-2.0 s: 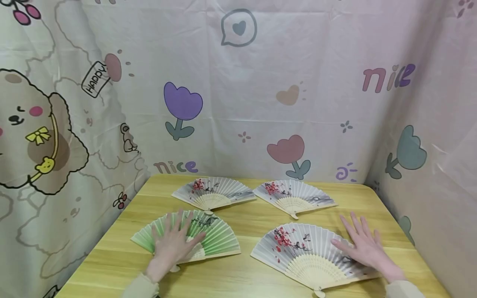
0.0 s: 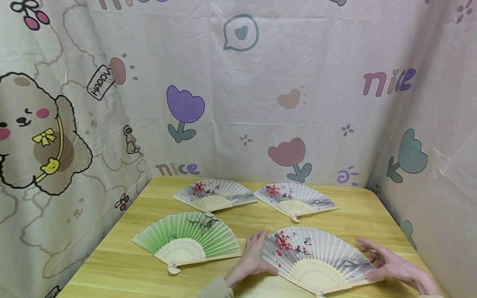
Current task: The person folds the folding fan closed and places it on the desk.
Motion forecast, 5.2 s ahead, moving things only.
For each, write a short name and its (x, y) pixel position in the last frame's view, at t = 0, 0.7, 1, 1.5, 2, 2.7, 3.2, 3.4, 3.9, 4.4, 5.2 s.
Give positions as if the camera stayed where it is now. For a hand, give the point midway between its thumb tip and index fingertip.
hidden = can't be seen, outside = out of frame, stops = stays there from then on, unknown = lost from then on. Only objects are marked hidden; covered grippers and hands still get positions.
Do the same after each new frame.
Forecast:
grey folding fan with red blossoms: (315, 259) (315, 260) (315, 258) (316, 255) (314, 249) (309, 233) (306, 220) (305, 218) (302, 207) (299, 204) (284, 206)
left hand: (269, 255) (269, 255) (269, 255) (266, 252) (262, 247) (254, 235) (250, 229) (250, 227) (251, 225) (249, 223) (254, 227)
right hand: (359, 259) (357, 256) (357, 251) (359, 247) (360, 239) (362, 231) (352, 225) (345, 226) (320, 229) unknown

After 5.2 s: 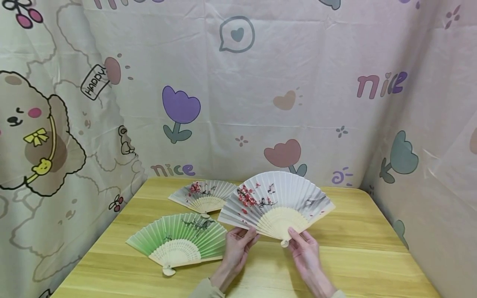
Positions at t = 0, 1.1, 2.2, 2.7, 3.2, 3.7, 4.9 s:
grey folding fan with red blossoms: (279, 207) (275, 212) (275, 216) (275, 218) (274, 220) (271, 220) (268, 223)
right hand: (287, 229) (282, 233) (282, 236) (284, 239) (282, 242) (278, 245) (275, 249)

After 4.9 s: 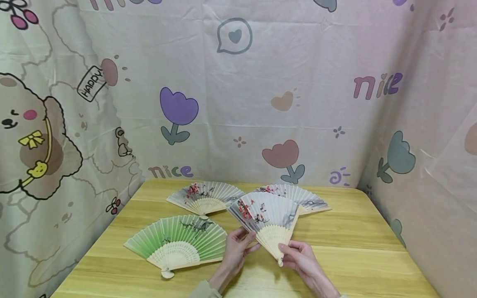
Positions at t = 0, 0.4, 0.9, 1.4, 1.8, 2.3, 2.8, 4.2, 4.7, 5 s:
right hand: (274, 249) (273, 250) (273, 250) (272, 250) (272, 252) (271, 254) (270, 255) (270, 258) stops

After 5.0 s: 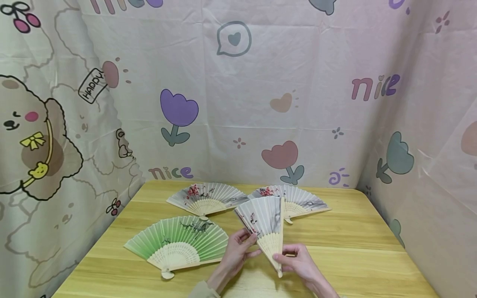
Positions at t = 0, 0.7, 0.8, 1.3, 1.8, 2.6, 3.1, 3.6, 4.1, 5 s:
right hand: (269, 260) (269, 256) (270, 254) (270, 251) (269, 252) (269, 257) (270, 265) (269, 265) (269, 269) (269, 271)

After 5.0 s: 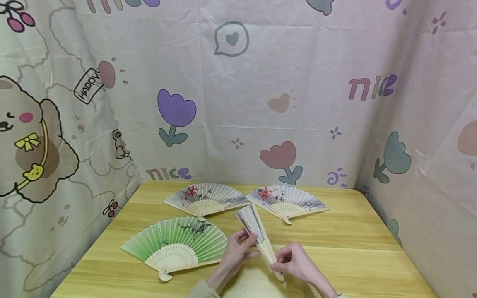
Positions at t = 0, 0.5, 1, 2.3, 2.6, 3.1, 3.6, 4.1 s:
grey folding fan with red blossoms: (260, 238) (260, 238) (259, 239) (260, 241) (261, 243) (263, 245) (274, 243) (284, 242)
left hand: (253, 235) (248, 230) (249, 232) (251, 233) (251, 233) (253, 232) (262, 226) (271, 221)
right hand: (268, 272) (268, 272) (268, 274) (270, 277) (270, 278) (271, 276) (279, 270) (290, 269)

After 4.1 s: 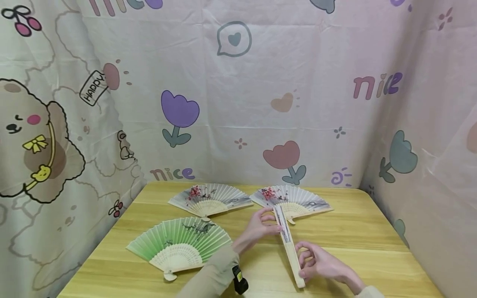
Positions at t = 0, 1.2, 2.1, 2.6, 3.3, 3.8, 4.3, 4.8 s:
grey folding fan with red blossoms: (288, 243) (312, 251) (317, 256) stops
left hand: (275, 221) (301, 233) (305, 242) (301, 239) (285, 224) (275, 218) (272, 215) (270, 214)
right hand: (294, 269) (316, 274) (320, 274) (321, 264) (320, 223) (315, 217) (309, 210) (309, 207)

